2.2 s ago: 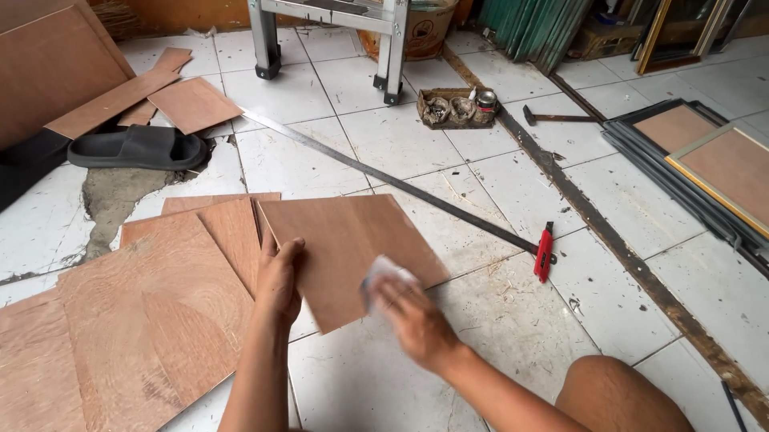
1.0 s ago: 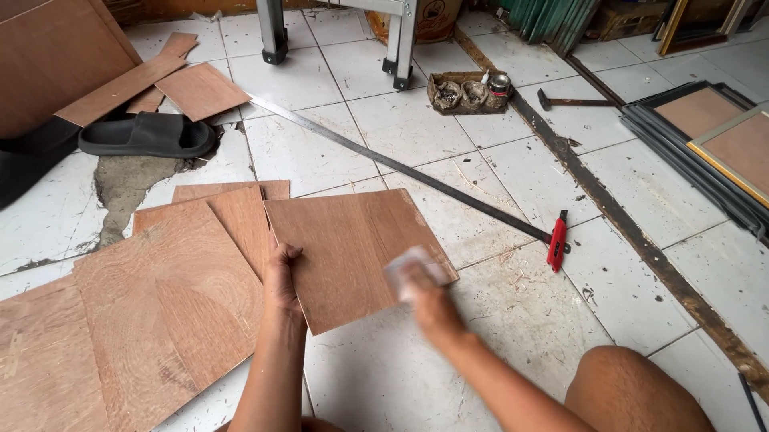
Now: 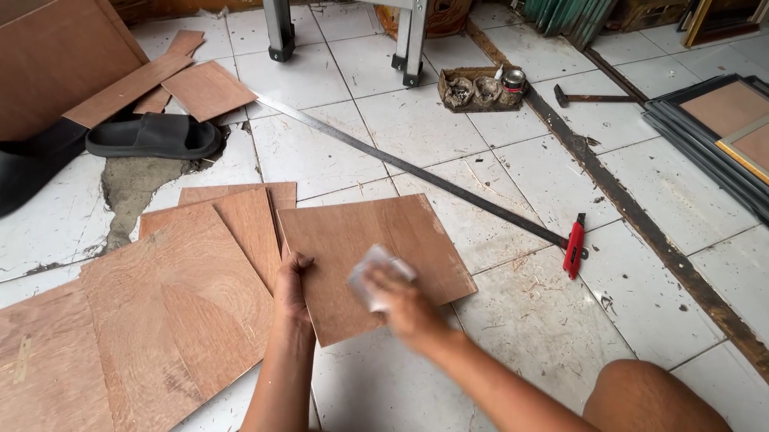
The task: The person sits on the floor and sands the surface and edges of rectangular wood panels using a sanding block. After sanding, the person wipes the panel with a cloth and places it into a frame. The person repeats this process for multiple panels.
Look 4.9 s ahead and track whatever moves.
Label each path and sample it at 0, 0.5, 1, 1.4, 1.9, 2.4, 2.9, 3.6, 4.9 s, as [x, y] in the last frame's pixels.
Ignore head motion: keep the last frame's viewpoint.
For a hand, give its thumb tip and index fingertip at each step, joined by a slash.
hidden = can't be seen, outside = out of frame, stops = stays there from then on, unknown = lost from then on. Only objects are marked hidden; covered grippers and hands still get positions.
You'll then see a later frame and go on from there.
plywood panel with pale scuffed edge: [374, 264] [374, 260] [377, 261] [364, 259] [367, 263] [365, 259] [371, 262] [358, 249] [449, 294]
piece of sandpaper: [380, 274] [434, 224] [368, 225] [386, 201] [382, 195] [419, 195] [434, 244] [482, 269] [556, 303]
left hand: [311, 264]/[293, 232] [315, 261]/[309, 234] [315, 260]/[304, 228] [310, 252]/[298, 221] [312, 253]/[299, 218] [308, 254]/[293, 218] [312, 263]/[293, 227] [294, 257]/[286, 225] [567, 293]/[513, 241]
right hand: [385, 279]/[374, 267] [419, 243]/[414, 229] [374, 239]/[359, 226] [393, 210]/[369, 194] [394, 204]/[376, 199] [421, 208]/[413, 193] [423, 270]/[415, 247] [473, 282]/[452, 251] [545, 292]/[527, 293]

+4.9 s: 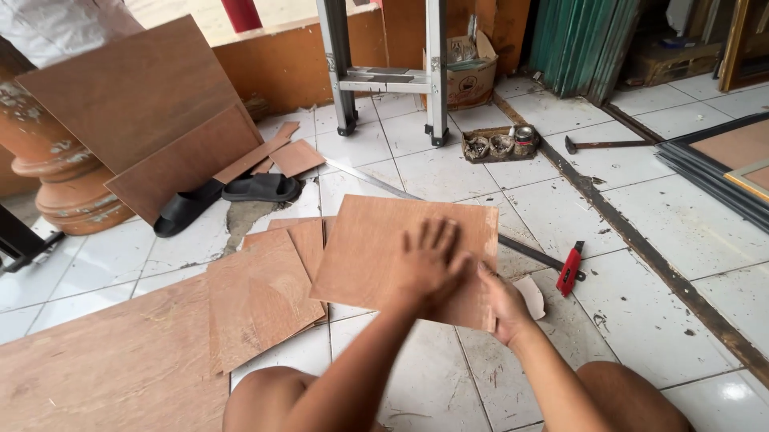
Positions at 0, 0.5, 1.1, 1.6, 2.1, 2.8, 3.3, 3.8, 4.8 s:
plywood panel with pale scuffed edge: [406, 260] [415, 271] [430, 239] outside outside [611, 166] [399, 216] [416, 205] [408, 270]
gold and cream picture frame: hidden hidden hidden outside outside [704, 274] [446, 295] [416, 304] [402, 274]
left hand: [467, 252]/[448, 227] [329, 260]/[343, 277] [378, 258]/[369, 265] [691, 328]/[702, 339] [737, 381]/[764, 399] [548, 243]/[595, 245] [359, 264]/[381, 265] [358, 266]/[370, 269] [346, 280]/[352, 271]
right hand: [481, 268]/[474, 272] [480, 267]/[492, 261] [559, 283]/[562, 274] outside unknown

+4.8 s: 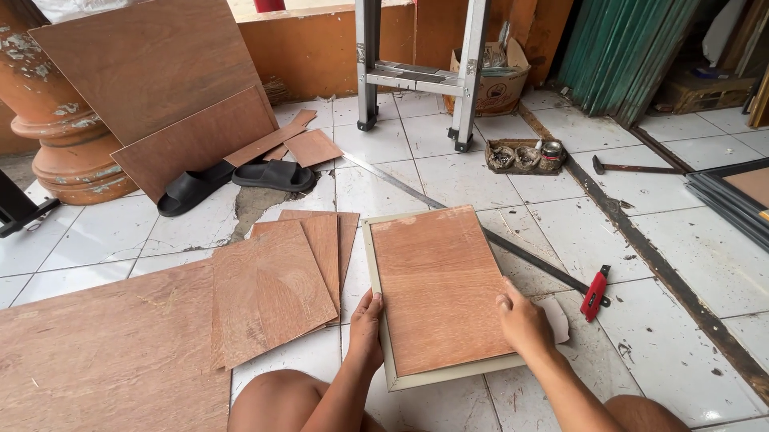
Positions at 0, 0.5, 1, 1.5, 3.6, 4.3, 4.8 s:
plywood panel with pale scuffed edge: [441, 290] [454, 301] [487, 304] [500, 328] outside outside outside
gold and cream picture frame: [439, 296] [450, 302] [479, 307] [486, 330] outside outside outside
left hand: [377, 297]/[381, 287] [375, 297]/[376, 294] [409, 301]/[395, 290] [412, 317]/[403, 299] unknown
right hand: [504, 297]/[507, 280] [503, 310]/[515, 283] [521, 298]/[521, 292] [536, 271]/[532, 281] outside outside outside

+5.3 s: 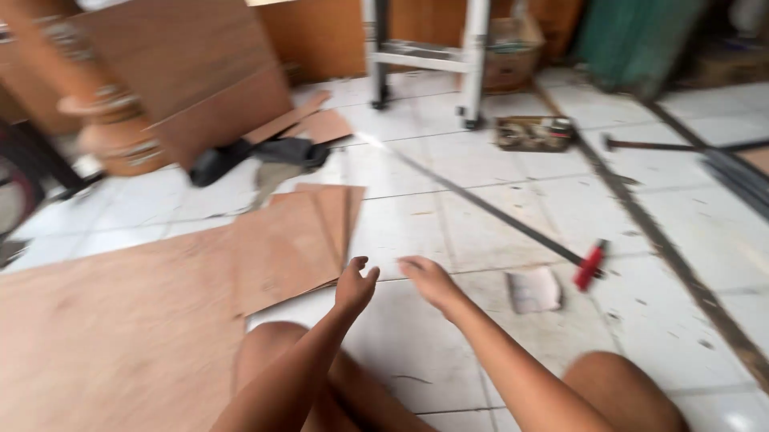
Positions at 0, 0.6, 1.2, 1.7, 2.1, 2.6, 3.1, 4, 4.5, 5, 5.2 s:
piece of sandpaper: [532, 289] [532, 289] [550, 223] [515, 183] [518, 173] [514, 182] [513, 234] [504, 267] [505, 251] [513, 219] [512, 175]
plain rectangular plywood panel: [286, 254] [317, 260] [461, 206] [458, 215] [457, 214] [450, 213] [458, 215] [471, 217] [469, 213] [463, 212] [463, 211]
left hand: [377, 270]/[364, 262] [367, 291]/[368, 276] [467, 173]/[483, 163] [478, 191]/[479, 175] stops
right hand: [403, 266]/[400, 261] [487, 293]/[508, 279] [542, 223]/[539, 219] [513, 198]/[525, 165] [514, 185]/[524, 149] [500, 204]/[523, 160] [490, 248]/[514, 216] [499, 270]/[508, 255] [502, 247]/[502, 232] [505, 222]/[508, 192] [506, 192]/[524, 148]

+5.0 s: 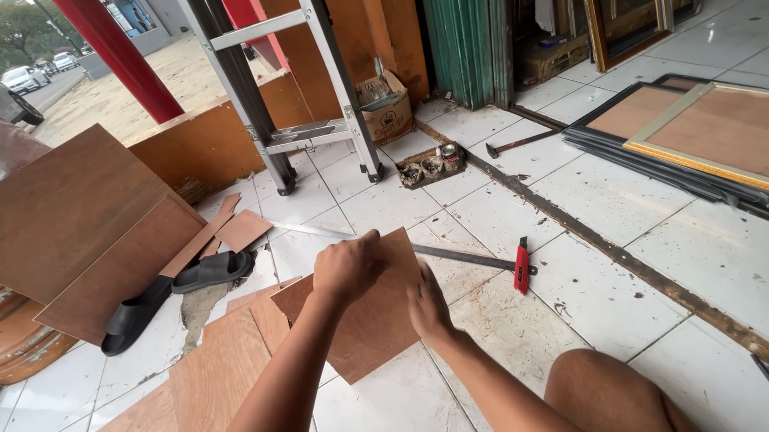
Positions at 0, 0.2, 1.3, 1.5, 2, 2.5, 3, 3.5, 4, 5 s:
piece of sandpaper: [422, 274] [400, 238] [431, 294] [435, 309] [440, 319] [393, 228] [512, 213] [514, 210] [456, 219] [431, 243]
plain rectangular plywood panel: [358, 306] [357, 306] [366, 305] [365, 305] [367, 312] [362, 317] [342, 248] [354, 255] [371, 245] [364, 272]
left hand: [376, 262]/[372, 250] [377, 264]/[371, 252] [380, 269]/[376, 253] [381, 268]/[376, 251] [387, 267]/[376, 258] [366, 281]/[374, 256] [332, 226]/[206, 141] [342, 207]/[328, 189] [392, 217]/[388, 217] [382, 246]/[377, 237]
right hand: [413, 284]/[405, 253] [399, 258]/[397, 215] [422, 307]/[424, 282] [426, 322]/[429, 296] [430, 322]/[429, 307] [413, 245]/[375, 229] [493, 222]/[474, 172] [518, 222]/[516, 231] [460, 232]/[446, 204] [434, 257]/[427, 233]

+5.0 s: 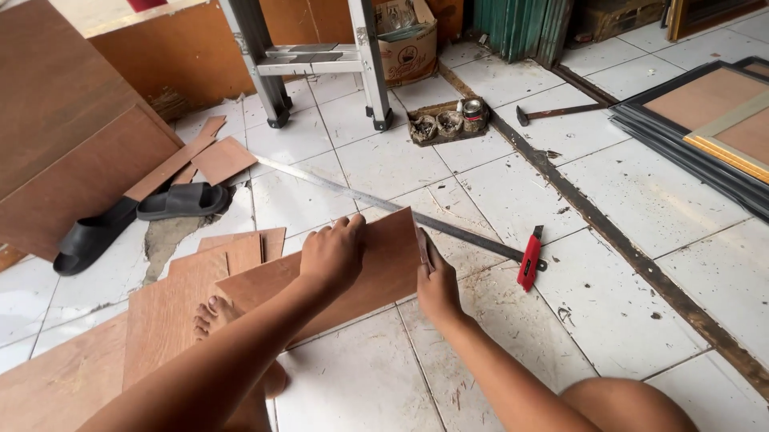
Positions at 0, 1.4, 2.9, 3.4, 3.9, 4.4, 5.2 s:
piece of sandpaper: [423, 246] [435, 270] [416, 247] [421, 264] [415, 228] [417, 228] [417, 235]
left hand: [359, 245]/[354, 231] [383, 259]/[373, 248] [369, 251]/[368, 242] [368, 257]/[367, 246] [370, 263]/[368, 249] stops
right hand: [424, 266]/[420, 231] [437, 279]/[425, 249] [418, 260]/[413, 224] [417, 275]/[412, 245] [410, 236]/[399, 199] [408, 240]/[406, 201] [414, 255]/[414, 217]

